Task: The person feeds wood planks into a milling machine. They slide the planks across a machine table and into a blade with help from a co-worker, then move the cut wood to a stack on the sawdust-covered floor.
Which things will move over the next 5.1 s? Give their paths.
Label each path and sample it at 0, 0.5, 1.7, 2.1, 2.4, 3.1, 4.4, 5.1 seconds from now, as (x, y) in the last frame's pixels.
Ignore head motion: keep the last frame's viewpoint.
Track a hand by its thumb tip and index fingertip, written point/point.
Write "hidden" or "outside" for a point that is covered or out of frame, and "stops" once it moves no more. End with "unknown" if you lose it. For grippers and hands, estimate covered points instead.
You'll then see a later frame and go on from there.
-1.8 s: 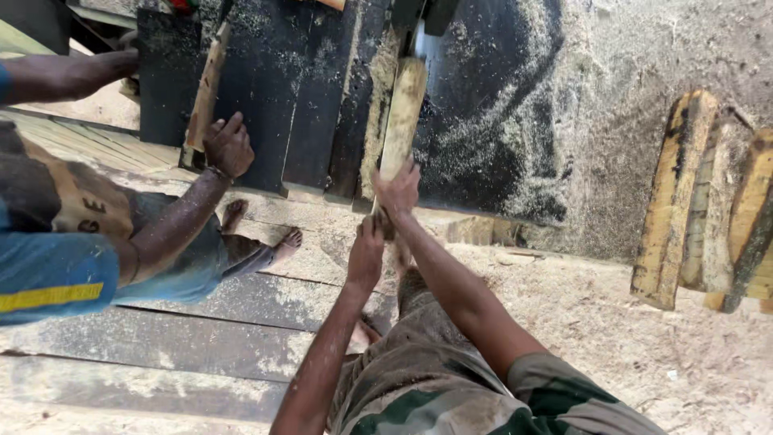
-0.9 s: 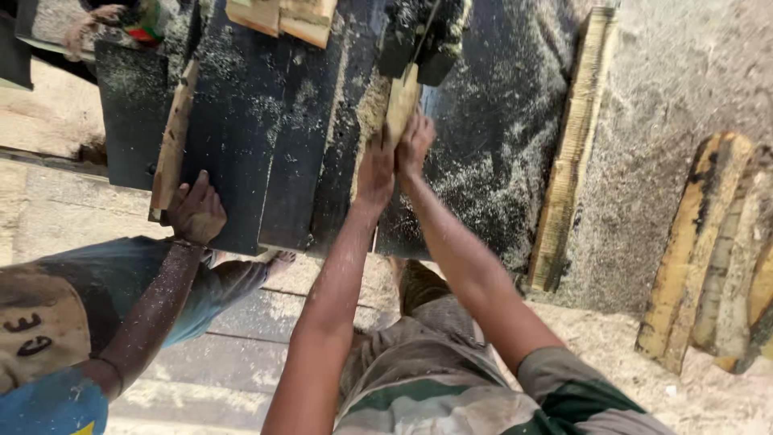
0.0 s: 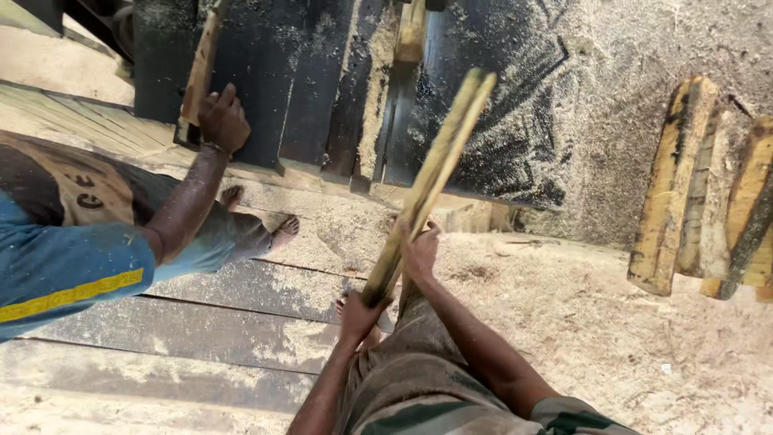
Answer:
short pale wood plank: (412, 30) (412, 30) (412, 30) (412, 30) (412, 30) (412, 30) (412, 30) (576, 56)
long narrow brown plank: (429, 187) (393, 131) (409, 42) (409, 26) hidden hidden hidden hidden
left hand: (393, 297)/(378, 297) (369, 232)/(378, 248) (403, 95)/(400, 87) (286, 100)/(274, 84) (175, 61)/(151, 88) (186, 75)/(184, 83) (152, 30)/(174, 55) (298, 159)/(288, 152)
right hand: (394, 218)/(415, 218) (369, 130)/(407, 114) (409, 61)/(428, 36) (472, 181)/(490, 155) (460, 162)/(492, 150) (459, 172)/(491, 152) (459, 175)/(493, 155) (543, 101)/(578, 98)

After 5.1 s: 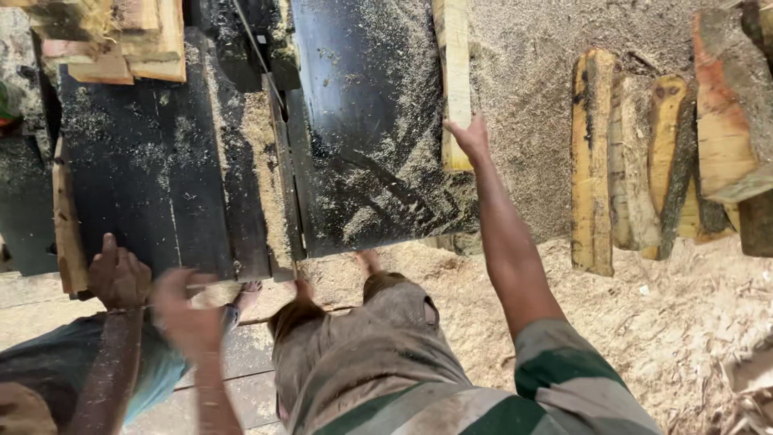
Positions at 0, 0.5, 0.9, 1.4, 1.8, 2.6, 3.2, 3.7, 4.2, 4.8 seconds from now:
short pale wood plank: (455, 82) (370, 218) (290, 207) (282, 154) (279, 151) (277, 107) hidden hidden hidden hidden
yellow plank with black bark marks: (592, 161) (592, 161) (592, 161) (592, 161) (592, 161) (592, 161) (591, 167) (460, 210) (339, 285) (314, 208)
left hand: (205, 279)/(192, 274) (382, 304)/(349, 287) (310, 284)/(324, 280) (339, 295)/(326, 281) (308, 352)/(300, 346) (310, 359)/(303, 360) (355, 307)/(342, 306) (415, 310)/(379, 284) (356, 376)/(350, 365) (335, 305)/(337, 304)
right hand: (444, 121)/(478, 105) (347, 263)/(387, 236) (271, 225)/(307, 195) (258, 158)/(296, 134) (266, 193)/(303, 178) (399, 232)/(408, 208) (563, 231)/(626, 205) (412, 283)/(423, 259) (318, 327)/(356, 281) (289, 244)/(325, 201)

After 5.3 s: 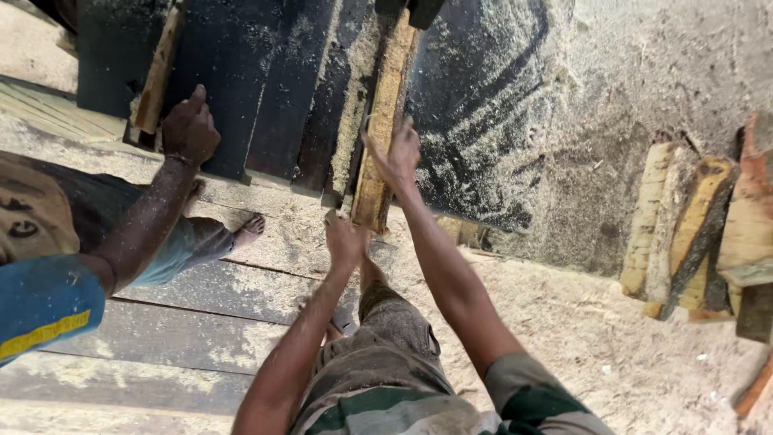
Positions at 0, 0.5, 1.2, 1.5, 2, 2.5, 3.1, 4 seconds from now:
yellow plank with black bark marks: (388, 121) (386, 100) (393, 62) (397, 49) outside outside (370, 166) (380, 105)
left hand: (372, 208)/(339, 204) (364, 182)/(367, 155) (374, 130)/(368, 102) (325, 254)/(325, 243) (305, 337)/(303, 330) (296, 320)/(279, 316) (332, 305)/(340, 269) (356, 176)/(360, 153)
right hand: (357, 126)/(412, 101) (392, 135)/(409, 112) (414, 38)/(425, 19) outside (425, 126)/(456, 104) (461, 145)/(496, 132) (334, 210)/(387, 181) (384, 109)/(409, 97)

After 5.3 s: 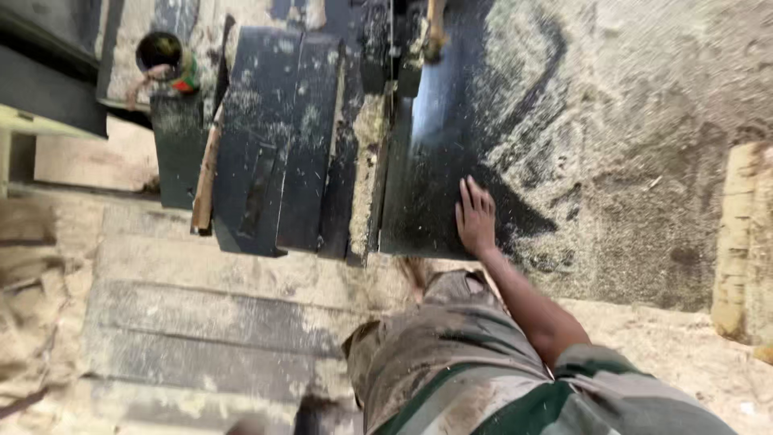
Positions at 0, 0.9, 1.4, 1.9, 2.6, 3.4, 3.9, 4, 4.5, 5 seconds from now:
yellow plank with black bark marks: (435, 24) (408, 244) (384, 199) (386, 172) (386, 158) (398, 116) hidden hidden hidden hidden
flat dark metal strip: (257, 190) (257, 190) (257, 190) (257, 190) (257, 190) (257, 190) (257, 190) (261, 176) (266, 183) (179, 177)
left hand: (278, 365)/(273, 369) (377, 326)/(373, 317) (375, 273)/(383, 301) (383, 291)/(370, 268) (375, 250)/(388, 226) (330, 244)/(323, 229) (275, 216)/(255, 211) (284, 208)/(260, 200) (277, 200)/(266, 189) (208, 179)/(209, 169)
right hand: (455, 199)/(462, 174) (377, 281)/(416, 248) (359, 219)/(395, 203) (354, 221)/(393, 194) (366, 175)/(405, 147) (468, 201)/(482, 179) (449, 213)/(475, 196) (429, 228)/(457, 210) (371, 316)/(390, 319) (339, 364)/(345, 365)

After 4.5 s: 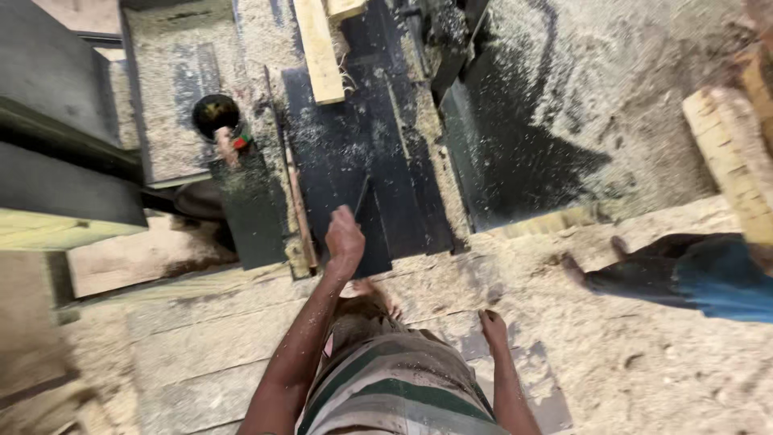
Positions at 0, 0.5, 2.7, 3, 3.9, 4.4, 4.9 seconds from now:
flat dark metal strip: (360, 201) (280, 221) hidden hidden (107, 36) outside (437, 28)
left hand: (358, 220)/(345, 214) (290, 222)/(289, 212) (128, 75)/(139, 79) (75, 44)/(91, 49) outside (375, 11)/(364, 15) (441, 44)/(431, 21)
right hand: (474, 300)/(486, 299) (458, 360)/(458, 361) (407, 367)/(404, 375) (425, 345)/(424, 345) (422, 364)/(416, 365) (413, 387)/(409, 387) (407, 395)/(401, 393)

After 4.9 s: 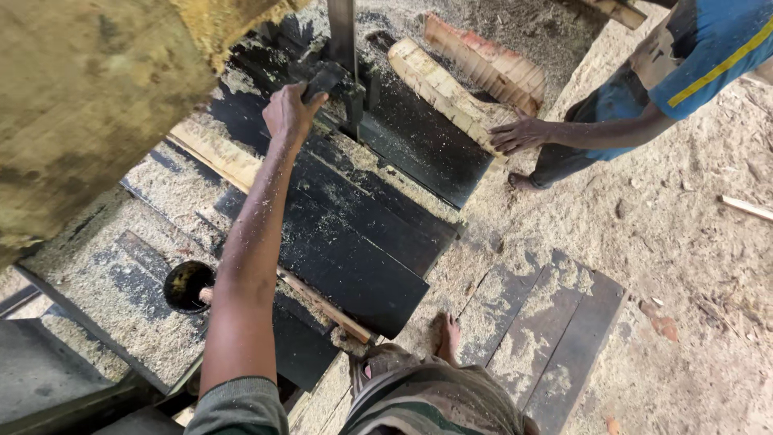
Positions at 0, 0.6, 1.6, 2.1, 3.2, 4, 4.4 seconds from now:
flat dark metal strip: (319, 85) (318, 73) (343, 313) (331, 317) hidden hidden hidden
pale curved wood slab: (447, 97) (447, 97) (447, 97) (447, 97) (447, 97) (488, 26) (470, 80)
left hand: (330, 94)/(308, 83) (330, 77)/(307, 74) (343, 313)/(337, 312) (323, 304)/(307, 303) (473, 230)/(466, 246) (451, 182)/(462, 187) (486, 253)/(507, 220)
right hand: (507, 372)/(501, 375) (517, 372)/(508, 370) (523, 371)/(518, 377) (527, 338)/(522, 341) (535, 290)/(530, 295) (475, 112)/(470, 91) (436, 128)/(441, 85)

